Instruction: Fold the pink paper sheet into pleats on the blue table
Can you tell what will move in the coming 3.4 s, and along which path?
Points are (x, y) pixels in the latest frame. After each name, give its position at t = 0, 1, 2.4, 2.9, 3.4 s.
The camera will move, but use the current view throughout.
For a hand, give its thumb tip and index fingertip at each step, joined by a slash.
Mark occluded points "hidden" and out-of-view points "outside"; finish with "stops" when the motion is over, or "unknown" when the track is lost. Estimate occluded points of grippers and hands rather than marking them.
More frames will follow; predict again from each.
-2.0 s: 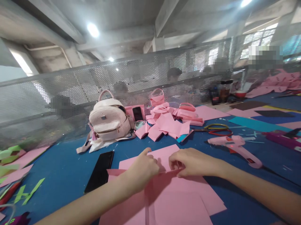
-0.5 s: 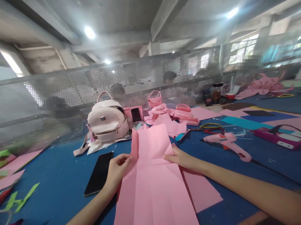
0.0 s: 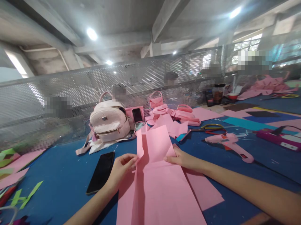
left hand: (138, 157)/(138, 159) (146, 169)/(136, 179) (138, 157)/(136, 166) (141, 159)/(144, 155) (143, 162)/(146, 157)
right hand: (164, 158)/(160, 151) (163, 166)/(160, 162) (142, 158)/(138, 155) (138, 154)/(139, 155) (140, 153)/(142, 151)

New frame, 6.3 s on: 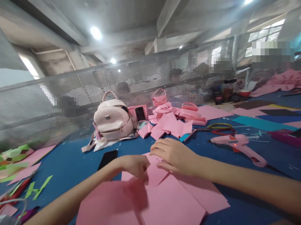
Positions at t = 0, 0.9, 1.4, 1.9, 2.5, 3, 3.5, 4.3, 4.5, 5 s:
creased pink paper sheet: (143, 197) (142, 188) (140, 191) (136, 182) (143, 167) (144, 165) (141, 166) (142, 165) (143, 163) (145, 162)
left hand: (147, 180)/(143, 165) (152, 167)/(153, 160) unknown
right hand: (156, 164)/(152, 157) (159, 174)/(158, 177) (161, 176)/(159, 180) (161, 183)/(161, 179) (164, 189)/(155, 181) (165, 171)/(163, 178) (165, 178)/(155, 173) (171, 191)/(158, 179) (173, 177)/(169, 179) (163, 158)/(165, 163)

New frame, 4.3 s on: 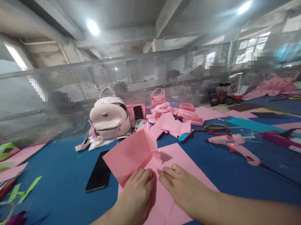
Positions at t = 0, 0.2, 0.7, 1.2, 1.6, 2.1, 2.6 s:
creased pink paper sheet: (142, 165) (144, 163) (145, 161) (144, 159) (144, 155) (142, 155) (140, 156)
left hand: (149, 187)/(158, 179) (148, 190)/(160, 173) (140, 184)/(160, 172) (147, 175)/(158, 166) (153, 171)/(162, 160) (153, 166)/(158, 160) (154, 171)/(160, 162)
right hand: (172, 191)/(159, 179) (175, 177)/(170, 179) (163, 157)/(166, 163) (164, 159)/(168, 165) (166, 157)/(167, 161) (161, 156)/(166, 161) (163, 159)/(165, 160)

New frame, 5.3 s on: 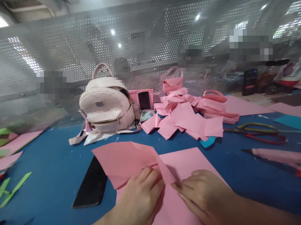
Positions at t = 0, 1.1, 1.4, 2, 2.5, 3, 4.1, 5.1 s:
creased pink paper sheet: (143, 170) (145, 169) (144, 168) (144, 168) (152, 169) (157, 175) (162, 174) (163, 172)
left hand: (161, 190)/(168, 180) (156, 203)/(166, 178) (155, 203)/(166, 178) (158, 200)/(169, 179) (170, 220)/(162, 172) (163, 185)/(162, 189) (174, 196)/(173, 188) (169, 205)/(170, 191)
right hand: (184, 195)/(174, 189) (177, 166)/(169, 162) (176, 166)/(172, 169) (176, 167)/(166, 160) (172, 173)/(158, 168) (179, 188)/(185, 189) (178, 202)/(181, 206) (180, 199)/(186, 206)

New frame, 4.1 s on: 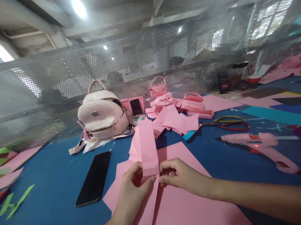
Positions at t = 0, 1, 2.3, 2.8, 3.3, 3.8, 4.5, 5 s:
creased pink paper sheet: (146, 161) (146, 159) (144, 158) (144, 159) (141, 158) (141, 157) (149, 156) (142, 166)
left hand: (155, 175)/(154, 170) (151, 182)/(151, 172) (151, 179)/(150, 171) (151, 178)/(150, 170) (145, 189)/(150, 177) (150, 183)/(149, 169) (146, 184)/(158, 187) (149, 196)/(152, 196)
right hand: (158, 179)/(160, 183) (158, 176)/(163, 181) (160, 181)/(163, 181) (160, 180)/(163, 182) (165, 181)/(163, 181) (162, 174)/(163, 178) (168, 163)/(170, 167) (170, 170)/(167, 171)

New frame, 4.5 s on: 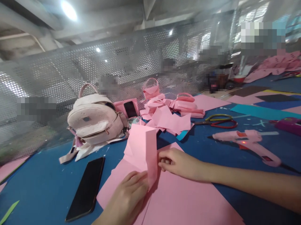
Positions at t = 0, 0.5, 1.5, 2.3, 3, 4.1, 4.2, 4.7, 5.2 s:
creased pink paper sheet: (142, 159) (137, 171) (137, 168) (118, 156) (122, 166) (125, 172) (125, 172) (125, 168) (133, 170)
left hand: (141, 190)/(152, 191) (144, 201)/(147, 201) (147, 200)/(155, 189) (124, 174)/(124, 187) (138, 192)/(141, 185) (148, 193)/(143, 180) (149, 194)/(143, 186) (144, 194)/(139, 186) (143, 187)/(145, 178)
right hand: (162, 166)/(165, 170) (164, 172)/(162, 174) (160, 176)/(164, 177) (155, 175)/(154, 179) (143, 172)/(142, 186) (141, 188)/(151, 201) (140, 188)/(151, 202) (140, 201)/(143, 217) (141, 197)/(146, 220)

